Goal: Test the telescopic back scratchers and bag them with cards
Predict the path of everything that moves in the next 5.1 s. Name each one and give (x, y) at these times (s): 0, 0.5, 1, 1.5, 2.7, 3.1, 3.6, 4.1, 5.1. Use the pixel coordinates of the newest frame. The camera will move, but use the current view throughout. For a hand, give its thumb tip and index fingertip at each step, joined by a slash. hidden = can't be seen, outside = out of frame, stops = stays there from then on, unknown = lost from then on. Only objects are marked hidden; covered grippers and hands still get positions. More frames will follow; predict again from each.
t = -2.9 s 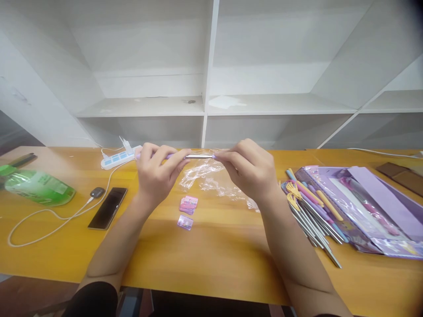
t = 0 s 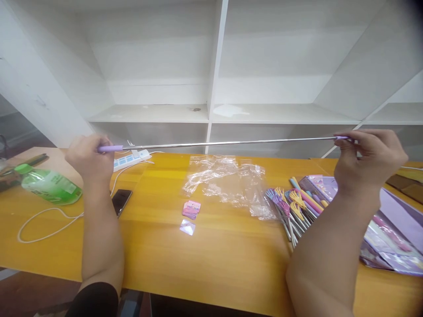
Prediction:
purple telescopic back scratcher: (221, 143) (223, 143) (225, 145) (207, 155) (193, 168) (194, 167) (201, 163) (227, 160) (253, 162)
left hand: (108, 144)/(102, 151) (121, 147)/(118, 154) (117, 153)/(121, 154) (158, 152)/(154, 165) (170, 158)/(169, 170) (174, 159)/(170, 170) (193, 166)/(188, 165) (193, 180)/(192, 178) (188, 178)/(192, 168)
right hand: (336, 141)/(335, 141) (334, 137)/(333, 132) (327, 133)/(327, 133) (256, 151)/(248, 151) (218, 169)/(216, 169) (219, 168)/(218, 168) (226, 163)/(223, 163) (237, 148)/(241, 149) (254, 136)/(254, 142)

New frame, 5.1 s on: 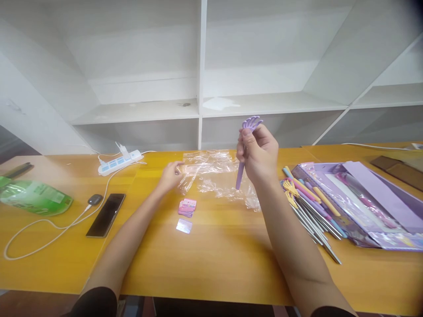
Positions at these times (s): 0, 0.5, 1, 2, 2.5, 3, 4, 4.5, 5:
purple telescopic back scratcher: (243, 157) (210, 167) (226, 169) (221, 175) (224, 174) (230, 182) (222, 177) (214, 180) (195, 160)
clear plastic bag: (190, 175) (200, 151) hidden hidden hidden hidden hidden hidden (167, 160)
left hand: (181, 176)/(185, 166) (179, 158)/(175, 151) (185, 171)/(191, 165) (186, 176)/(176, 163) (194, 203)/(190, 170) (188, 181)/(179, 164) (198, 189)/(189, 166) (196, 170)/(191, 165) (177, 156)/(171, 151)
right hand: (242, 129)/(243, 136) (195, 178)/(199, 166) (212, 163)/(206, 160) (199, 179)/(189, 167) (194, 179)/(202, 178) (216, 166)/(209, 171) (216, 176)/(221, 189) (208, 181)/(220, 175) (221, 161)/(227, 164)

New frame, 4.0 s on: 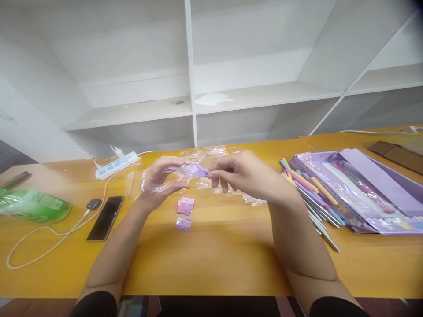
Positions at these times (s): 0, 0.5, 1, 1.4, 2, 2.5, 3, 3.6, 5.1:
purple telescopic back scratcher: (215, 174) (206, 178) (186, 158) (174, 166) (149, 171) (146, 161) (165, 164) (166, 163) (153, 164)
clear plastic bag: (155, 179) (162, 173) (142, 162) (139, 165) (139, 170) (144, 160) (159, 160) (162, 161) (135, 155)
left hand: (191, 188)/(180, 166) (188, 169)/(184, 164) (168, 156)/(163, 151) (177, 161)/(175, 157) (182, 165)/(183, 161) (178, 166)/(177, 155) (195, 177)/(194, 173) (194, 174)/(193, 171) (198, 188)/(196, 185)
right hand: (208, 173)/(214, 186) (200, 179)/(212, 173) (212, 158)/(219, 161) (195, 165)/(204, 165) (199, 170)/(193, 170) (204, 180)/(195, 173) (202, 174)/(196, 176) (197, 183)/(198, 184) (189, 176)/(193, 198)

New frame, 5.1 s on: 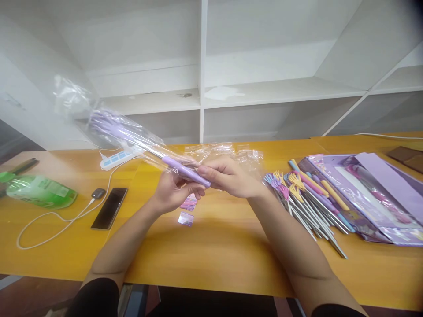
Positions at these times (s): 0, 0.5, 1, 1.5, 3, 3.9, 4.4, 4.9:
purple telescopic back scratcher: (161, 157) (158, 161) (196, 156) (230, 187) (177, 205) (186, 211) (188, 204) (191, 212)
clear plastic bag: (142, 145) (129, 147) (188, 151) (225, 180) (178, 210) (188, 207) (189, 202) (193, 207)
shiny purple card: (186, 219) (186, 219) (186, 219) (186, 219) (187, 226) (196, 180) (194, 175) (193, 181)
left hand: (206, 184)/(203, 180) (202, 181)/(198, 165) (215, 198)/(216, 183) (207, 170)/(205, 157) (183, 160)/(183, 166) (187, 164)/(188, 175) (185, 164)/(191, 175) (184, 168)/(194, 165)
right hand: (198, 170)/(200, 194) (197, 163)/(201, 186) (223, 175)/(228, 179) (253, 212)/(256, 213) (188, 234)/(190, 216) (213, 180)/(206, 179) (213, 175)/(208, 174) (217, 185)/(203, 179)

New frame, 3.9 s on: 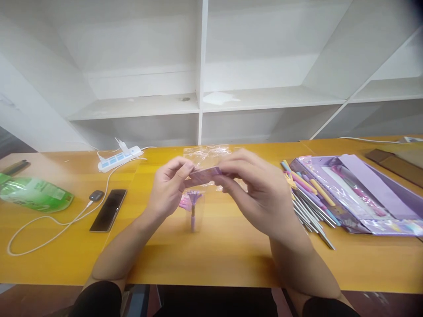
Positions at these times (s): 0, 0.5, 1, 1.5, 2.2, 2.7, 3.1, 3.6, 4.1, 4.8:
shiny purple card: (204, 176) (202, 172) (201, 178) (205, 174) (204, 180) (201, 180) (196, 180) (201, 186) (200, 195) (190, 190)
left hand: (194, 163)/(194, 173) (192, 163)/(197, 173) (191, 166)/(199, 164) (199, 176)/(200, 170) (197, 170)/(194, 164) (197, 167)/(194, 164) (195, 167)/(189, 165) (201, 183)/(201, 172) (201, 185)/(198, 184) (195, 173)/(187, 188)
right hand: (219, 177)/(213, 176) (217, 172)/(213, 171) (221, 182)/(209, 177) (220, 176)/(214, 173) (225, 183)/(204, 175) (220, 183)/(200, 178) (216, 188)/(201, 185) (219, 187)/(218, 189) (222, 201)/(214, 202) (207, 194)/(204, 196)

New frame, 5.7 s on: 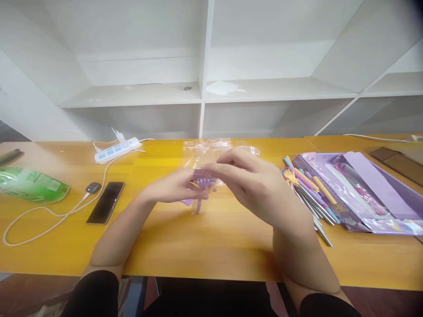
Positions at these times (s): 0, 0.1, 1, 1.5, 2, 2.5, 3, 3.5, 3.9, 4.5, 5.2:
purple telescopic back scratcher: (201, 195) (205, 194) (193, 188) (189, 192) (186, 196) (188, 202) (186, 201) (188, 203) (190, 194) (173, 190) (289, 171)
clear plastic bag: (200, 195) (204, 195) (192, 190) (188, 193) (186, 196) (189, 202) (187, 201) (189, 203) (190, 194) (164, 181) (288, 164)
shiny purple card: (204, 174) (208, 172) (209, 157) (205, 159) (204, 159) (213, 167) (216, 165) (222, 173) (217, 166) (121, 135) (283, 116)
left hand: (212, 197)/(216, 188) (214, 192)/(217, 192) (207, 174)/(213, 169) (202, 175)/(208, 176) (195, 172)/(208, 176) (202, 177)/(211, 188) (203, 176)/(213, 181) (210, 184)/(222, 191) (210, 178)/(210, 190) (139, 146)/(158, 159) (245, 224)/(246, 230)
right hand: (224, 174)/(204, 170) (228, 172)/(204, 168) (231, 157)/(215, 149) (216, 165)/(212, 161) (219, 178)/(204, 166) (221, 178)/(226, 188) (228, 181)/(227, 172) (222, 182)/(209, 168) (212, 168)/(211, 164) (176, 208)/(181, 199) (287, 187)/(279, 179)

